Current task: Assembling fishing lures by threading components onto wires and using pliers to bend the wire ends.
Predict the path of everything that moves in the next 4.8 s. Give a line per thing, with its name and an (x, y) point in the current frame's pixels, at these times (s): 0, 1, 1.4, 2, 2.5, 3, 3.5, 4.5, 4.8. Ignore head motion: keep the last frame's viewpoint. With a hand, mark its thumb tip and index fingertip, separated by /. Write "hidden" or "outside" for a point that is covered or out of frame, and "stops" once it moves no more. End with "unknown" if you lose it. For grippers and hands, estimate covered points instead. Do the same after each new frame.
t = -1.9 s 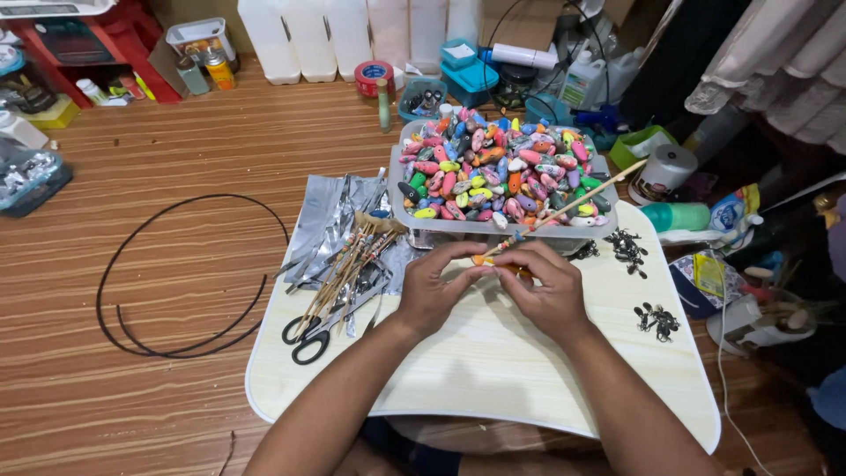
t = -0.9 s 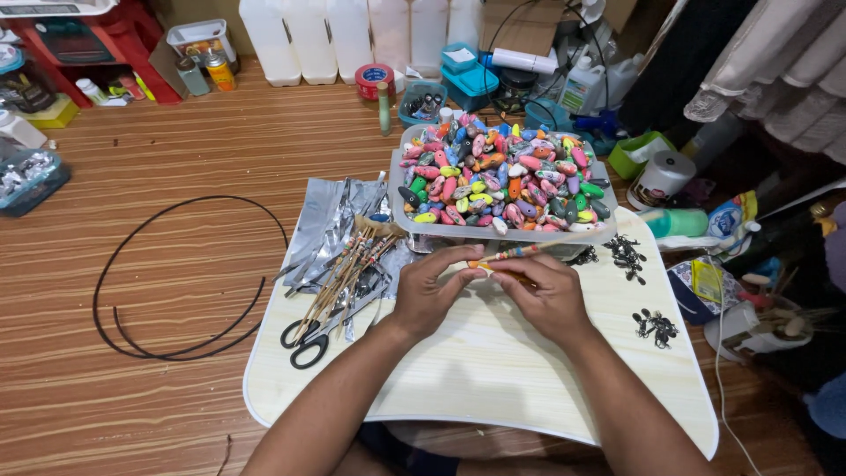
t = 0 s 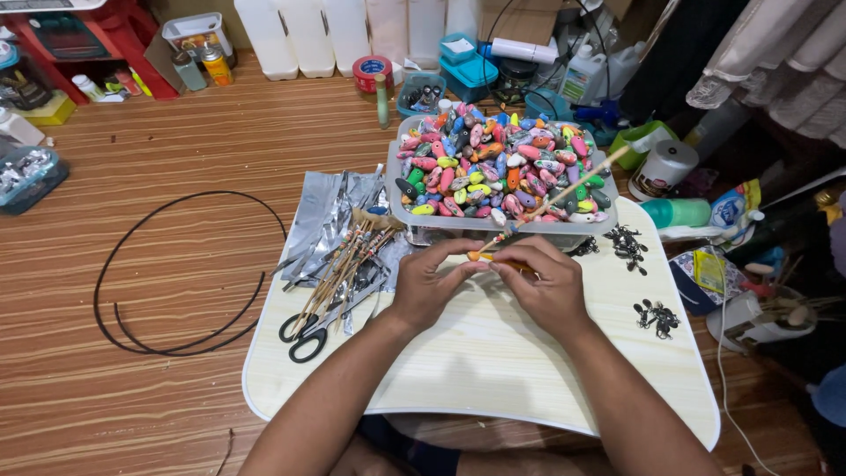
paint-stained wooden skewer: (555, 198) (570, 240) (546, 190) (563, 218) (553, 259) (560, 259) (567, 270) (579, 290) (576, 295)
small yellow-handled tool: (521, 268) (521, 271) (521, 272) (490, 258) (489, 265) (490, 265) (490, 273) hidden hidden
left hand: (482, 266)/(481, 247) (481, 262)/(488, 244) (484, 268)/(480, 246) (479, 262)/(480, 245) (482, 264)/(485, 248) (482, 265)/(487, 250) (480, 275)/(491, 261) (489, 266)/(495, 250) (486, 266)/(488, 246)
right hand: (497, 263)/(494, 255) (493, 267)/(490, 260) (494, 261)/(490, 255) (497, 261)/(486, 253) (491, 266)/(481, 270) (497, 268)/(497, 269) (501, 278)/(502, 278) (492, 274)/(502, 264) (491, 274)/(498, 252)

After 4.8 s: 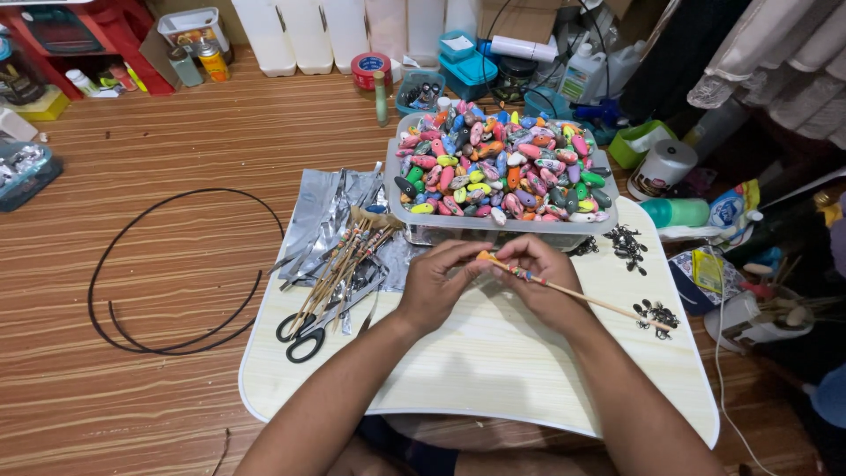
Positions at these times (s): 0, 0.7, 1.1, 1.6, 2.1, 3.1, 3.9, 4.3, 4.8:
paint-stained wooden skewer: (576, 295) (539, 356) (462, 309) (544, 334) (478, 291) (494, 257) (516, 244) (585, 256) (592, 243)
left hand: (486, 265)/(488, 245) (493, 282)/(504, 258) (479, 266)/(484, 253) (490, 274)/(480, 258) (483, 268)/(487, 253) (489, 275)/(490, 260) (492, 268)/(486, 264) (496, 270)/(485, 274) (496, 270)/(479, 283)
right hand: (491, 274)/(498, 251) (501, 268)/(500, 267) (505, 254)/(498, 259) (481, 280)/(485, 256) (477, 278)/(504, 278) (477, 280)/(508, 283) (479, 279)/(497, 277) (481, 282)/(499, 297) (482, 277)/(495, 296)

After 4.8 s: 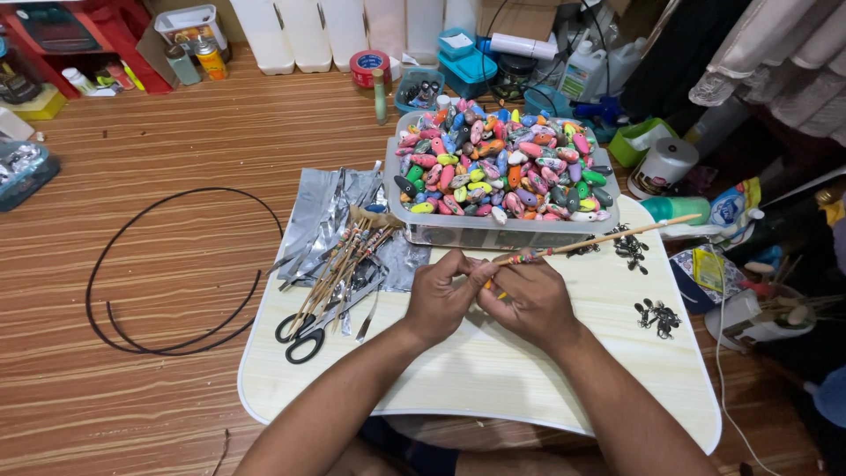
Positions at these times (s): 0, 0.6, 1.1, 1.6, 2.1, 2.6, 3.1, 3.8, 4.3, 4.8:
paint-stained wooden skewer: (592, 241) (540, 224) (404, 255) (406, 248) (409, 248) (419, 251) (416, 250) (421, 244) (405, 245) (414, 249)
orange and white lure body: (491, 265) (494, 267) (499, 305) (502, 296) (503, 289) (509, 298) (506, 295) (508, 305) (501, 289) (495, 280)
small yellow-handled tool: (494, 288) (510, 277) (535, 284) (522, 279) (526, 267) (516, 269) (520, 273) (521, 276) (524, 265) (523, 260)
left hand: (496, 269)/(478, 281) (489, 279)/(488, 271) (492, 317)/(491, 295) (496, 305)/(500, 288) (498, 297)/(503, 279) (511, 308)/(511, 289) (507, 307)/(510, 284) (511, 319)/(517, 291) (503, 300)/(507, 275) (492, 287)/(501, 265)
right hand: (482, 275)/(495, 294) (495, 280)/(484, 240) (505, 306)/(493, 298) (511, 290)/(489, 290) (506, 280)/(498, 281) (513, 294)/(511, 286) (510, 295)/(517, 293) (517, 306)/(512, 299) (508, 285)/(509, 278) (506, 276)/(501, 271)

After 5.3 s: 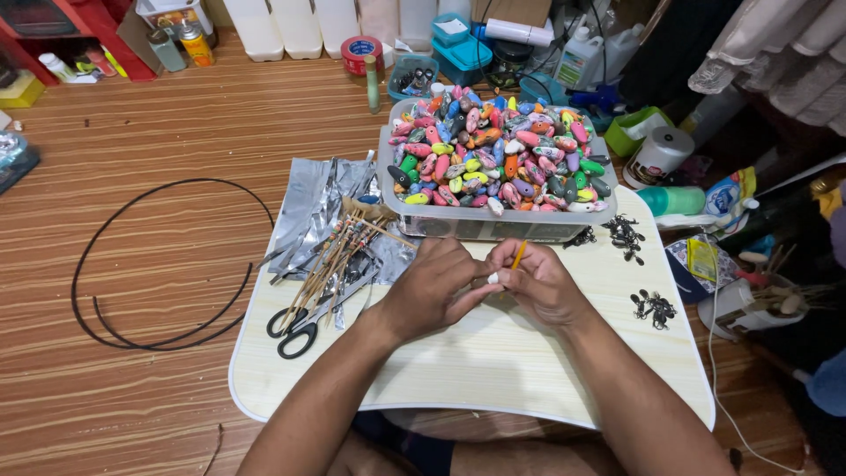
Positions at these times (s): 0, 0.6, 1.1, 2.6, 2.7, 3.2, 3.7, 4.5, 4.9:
paint-stained wooden skewer: (403, 242) (394, 232) (387, 239) (379, 261) stops
orange and white lure body: (493, 278) (492, 266) (489, 257) (487, 251) (485, 252) (485, 263) (485, 267) (489, 243) (485, 252)
small yellow-handled tool: (518, 255) (517, 249) (521, 250) (510, 254) (509, 257) (502, 257) (504, 264) (525, 253) (526, 267)
left hand: (494, 286)/(492, 273) (489, 274)/(487, 254) (489, 262)/(477, 249) (490, 267)/(479, 252) (491, 269)/(479, 254) (489, 277)/(478, 264) (483, 275)/(482, 258) (488, 261)/(483, 241) (482, 259)/(482, 250)
right hand: (500, 271)/(496, 263) (504, 265)/(499, 259) (494, 256)/(498, 254) (491, 252)/(492, 249) (492, 253)/(489, 251) (488, 264)/(487, 266) (487, 266)/(480, 270) (498, 253)/(485, 249) (485, 269)/(486, 258)

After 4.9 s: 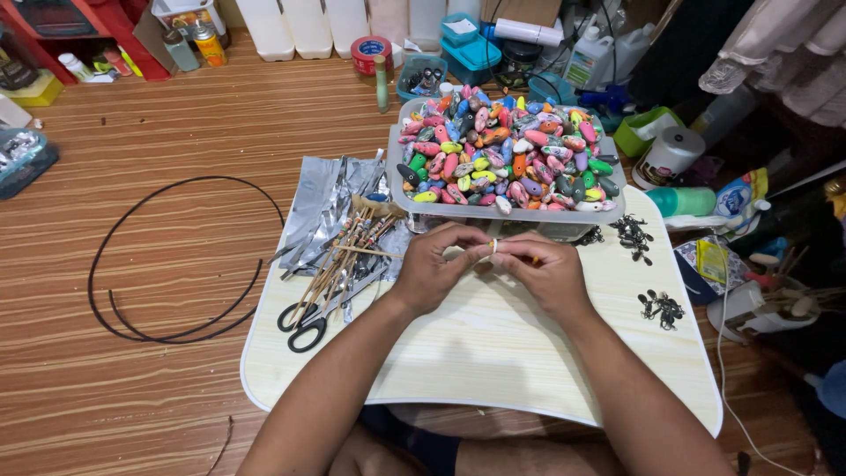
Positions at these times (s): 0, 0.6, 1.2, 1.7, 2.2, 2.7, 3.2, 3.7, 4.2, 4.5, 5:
left hand: (491, 252)/(491, 244) (489, 253)/(492, 245) (493, 252)/(491, 240) (496, 257)/(490, 243) (483, 247)/(489, 235) (494, 253)/(497, 238) (500, 262)/(494, 233) (495, 255)/(495, 241) (494, 254)/(496, 244) (465, 195)/(460, 184) (481, 242)/(486, 227)
right hand: (493, 263)/(495, 252) (491, 259)/(490, 237) (496, 254)/(492, 234) (500, 246)/(500, 236) (505, 245)/(504, 236) (503, 244)/(502, 236) (510, 243)/(504, 238) (508, 245)/(505, 238) (502, 249)/(502, 242) (504, 242)/(517, 221) (507, 239)/(514, 223)

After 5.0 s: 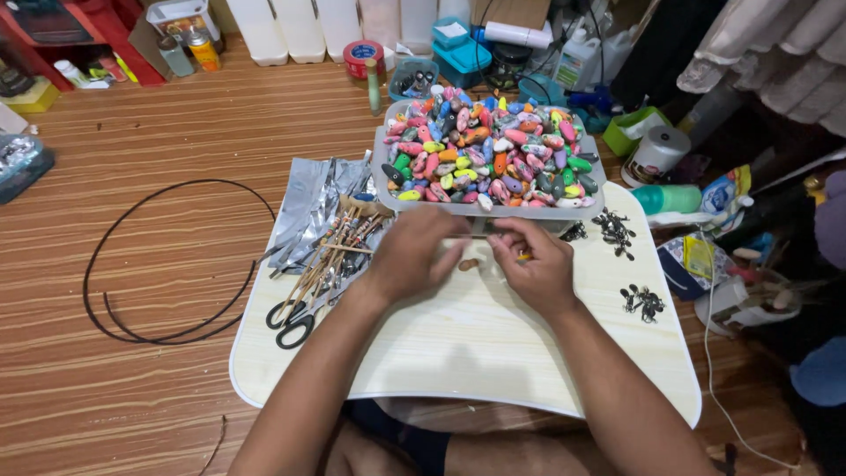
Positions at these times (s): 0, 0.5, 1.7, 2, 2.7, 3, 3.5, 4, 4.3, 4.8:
paint-stained wooden skewer: (366, 251) (368, 260) (378, 269) (373, 269) (368, 270) stops
small yellow-handled tool: (524, 255) (484, 270) (516, 251) (515, 249) (516, 247) (517, 248) (519, 245) (522, 249) stops
left hand: (463, 242)/(468, 227) (449, 266)/(453, 254) (472, 262)/(472, 245) (471, 265)/(475, 247) (466, 256)/(473, 245) (466, 254)/(473, 243) (464, 253)/(470, 241) (467, 251)/(466, 251) (471, 250)/(466, 250) (461, 247)/(468, 238)
right hand: (489, 239)/(495, 222) (477, 281)/(468, 264) (489, 238)/(478, 228) (487, 238)/(478, 228) (490, 240)/(480, 232) (492, 240)/(482, 232) (484, 246)/(482, 232) (484, 253)/(481, 241) (488, 246)/(486, 233) (485, 246)/(487, 232)

